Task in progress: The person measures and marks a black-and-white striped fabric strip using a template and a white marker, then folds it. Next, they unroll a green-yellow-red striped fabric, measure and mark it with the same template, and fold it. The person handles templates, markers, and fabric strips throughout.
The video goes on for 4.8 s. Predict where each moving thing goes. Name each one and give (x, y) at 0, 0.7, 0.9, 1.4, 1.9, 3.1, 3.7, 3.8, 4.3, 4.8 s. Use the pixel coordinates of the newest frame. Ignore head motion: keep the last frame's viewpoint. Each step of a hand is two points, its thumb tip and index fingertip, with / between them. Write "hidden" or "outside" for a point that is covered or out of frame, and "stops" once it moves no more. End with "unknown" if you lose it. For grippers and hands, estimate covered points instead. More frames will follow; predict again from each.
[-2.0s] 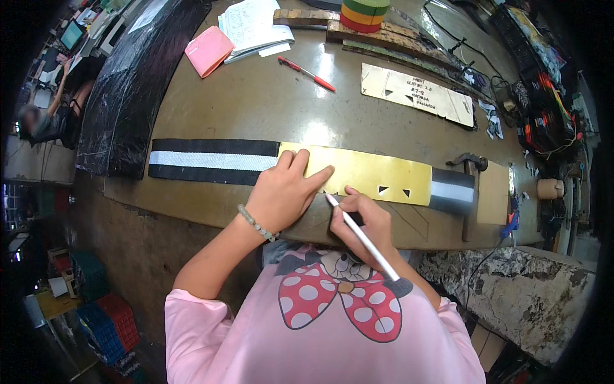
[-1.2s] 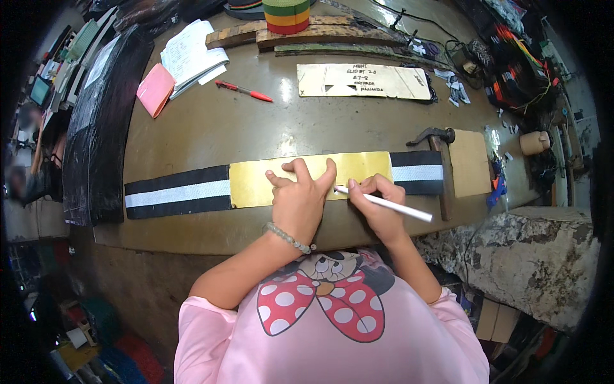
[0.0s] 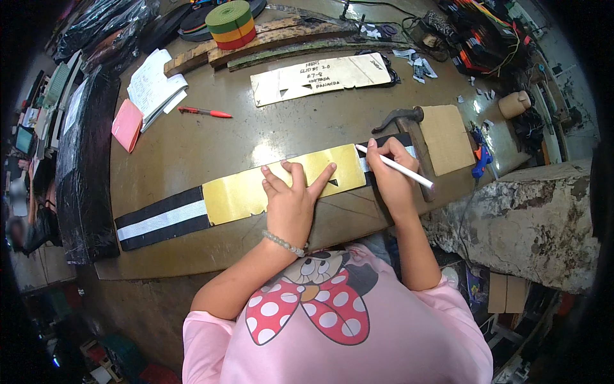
white marker pencil: (394, 166) (462, 123) (436, 113) stops
yellow cardboard template: (286, 184) (284, 183) (286, 191) (291, 211) hidden (283, 223) (316, 186) (316, 180) (297, 189) (334, 168)
left hand: (299, 187)/(329, 161) (315, 192)/(325, 166) (327, 205)/(327, 167) (333, 224)/(334, 188) (319, 204)/(325, 178) (334, 147)/(325, 135) (354, 192)/(348, 166) (354, 197)/(349, 161) (337, 208)/(340, 170) (337, 213)/(315, 160)
right hand: (371, 144)/(381, 160) (441, 103)/(435, 127) (430, 106)/(441, 118) outside outside outside (344, 77)/(352, 85) (358, 122)/(366, 127) (397, 258)/(400, 259) (339, 248)/(342, 246)

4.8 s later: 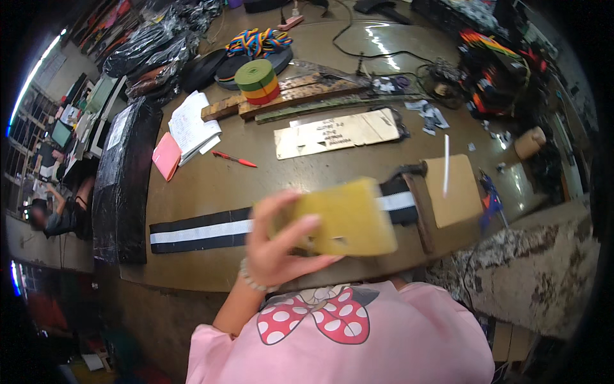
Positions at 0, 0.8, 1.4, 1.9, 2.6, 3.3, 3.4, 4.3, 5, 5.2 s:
yellow cardboard template: (328, 221) (516, 161) (496, 156) (503, 152) stops
long black-and-white striped strip: (245, 228) (294, 217) (294, 230) (283, 224) (294, 96) (287, 100) (287, 100) (282, 106) stops
left hand: (327, 258)/(306, 215) (325, 213)/(323, 194) (337, 240)/(338, 208) (323, 241)/(328, 202) (334, 90)/(363, 69) (329, 86)/(353, 74) (329, 86)/(352, 75) (330, 90)/(355, 77) (326, 90)/(349, 76) (326, 90)/(346, 73)
right hand: (350, 290)/(354, 287) (516, 178)/(520, 165) (487, 162)/(494, 158) (384, 234)/(390, 208) (428, 77)/(396, 64) (406, 77)/(381, 70) (406, 77)/(380, 71) (400, 79)/(377, 78) (404, 80)/(379, 79) (405, 82)/(379, 78)

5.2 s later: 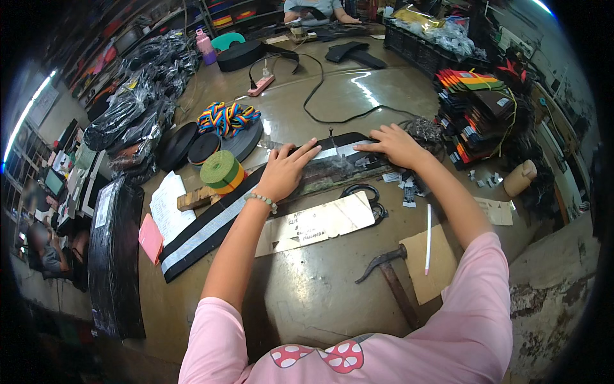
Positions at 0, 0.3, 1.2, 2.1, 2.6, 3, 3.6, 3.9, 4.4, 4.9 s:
long black-and-white striped strip: (253, 187) (251, 194) (242, 203) (236, 236) (295, 192) (312, 154) (312, 155) (309, 156) (307, 158) (303, 162)
short black-and-white striped strip: hidden hidden (371, 159) (323, 284) stops
left hand: (298, 170)/(318, 149) (298, 172)/(319, 151) (297, 181)/(320, 163) (323, 207)/(283, 143) (301, 202)/(317, 171) (306, 162)/(327, 144) (306, 167)/(328, 149) (305, 168)/(329, 149) (306, 167)/(328, 150) (303, 171)/(321, 146)
right hand: (382, 146)/(354, 147) (384, 146)/(352, 144) (390, 153)/(361, 154) (244, 226)/(231, 215) (371, 160)/(349, 159) (378, 139)/(350, 139) (377, 144)/(349, 144) stops

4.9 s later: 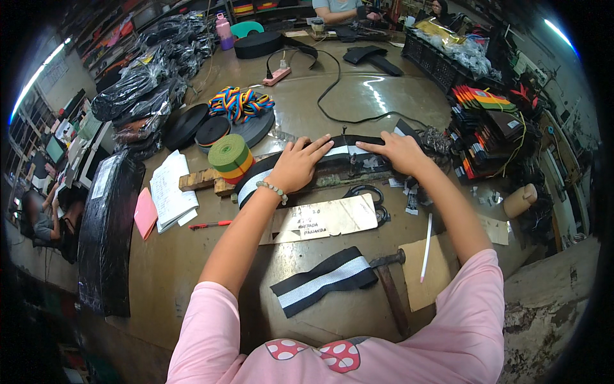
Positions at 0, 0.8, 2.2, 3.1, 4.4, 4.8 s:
long black-and-white striped strip: (312, 156) (281, 171) (212, 332) (180, 322) (206, 314) (189, 346)
left hand: (311, 166)/(332, 143) (305, 175)/(330, 156) (209, 225)/(237, 227) (224, 269)/(204, 231) (238, 253)/(257, 225) (251, 285)/(266, 247)
right hand: (387, 149)/(357, 146) (395, 159)/(362, 158) (254, 297)/(212, 321) (235, 272)/(238, 239) (251, 226)/(260, 207) (255, 259)/(251, 236)

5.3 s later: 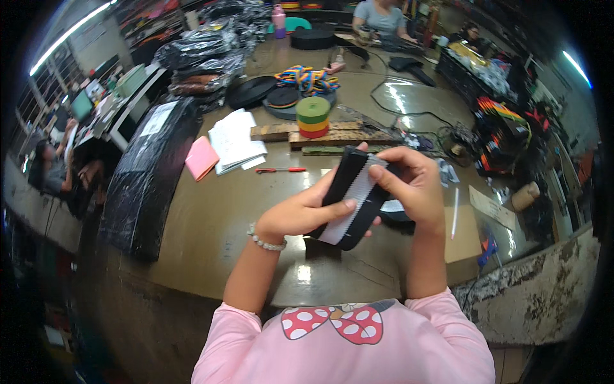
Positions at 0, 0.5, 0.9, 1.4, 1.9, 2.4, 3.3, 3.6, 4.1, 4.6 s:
long black-and-white striped strip: (352, 199) (225, 225) (225, 230) (196, 241) stops
short black-and-white striped strip: (393, 207) (393, 207) (393, 207) (383, 205) (379, 205) (412, 176) (382, 150) (366, 148) (389, 187) (380, 156)
left hand: (355, 212)/(357, 158) (187, 251)/(177, 246) (237, 244)/(226, 219) (261, 223)/(253, 203) (354, 237)/(368, 193) (362, 204)/(363, 148) (371, 193)/(347, 127) (316, 162)/(309, 116) (333, 233)/(347, 208) (334, 198)/(359, 177)
right hand: (370, 168)/(372, 156) (271, 192)/(282, 192) (268, 208)/(277, 200) (400, 207)/(412, 213) (361, 221)/(368, 200) (373, 167)/(346, 167) (365, 148)/(333, 153) (346, 183)/(344, 152) (373, 202)/(361, 184) (359, 196)/(360, 175)

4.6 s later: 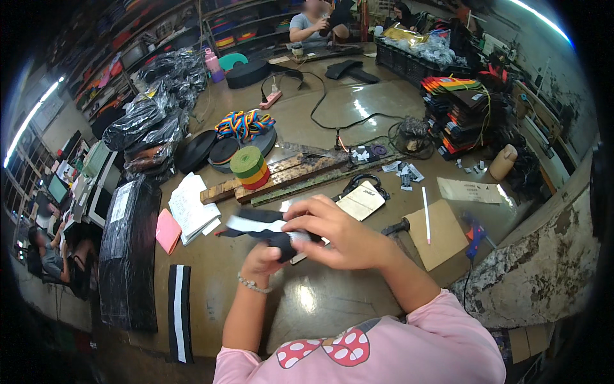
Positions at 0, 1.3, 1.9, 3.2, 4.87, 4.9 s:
short black-and-white striped strip: (273, 231) (304, 225) (298, 230) (294, 230) (297, 232) (298, 233)
left hand: (275, 255)/(303, 220) (319, 246)/(296, 195) (321, 248)/(291, 195) (300, 251)/(284, 205) (296, 230)/(286, 204) (298, 231)/(289, 206)
right hand: (297, 249)/(292, 228) (297, 229)/(298, 217) (302, 232)/(287, 211) (293, 233)/(290, 223) (302, 219)/(306, 215) (311, 210)/(313, 206)

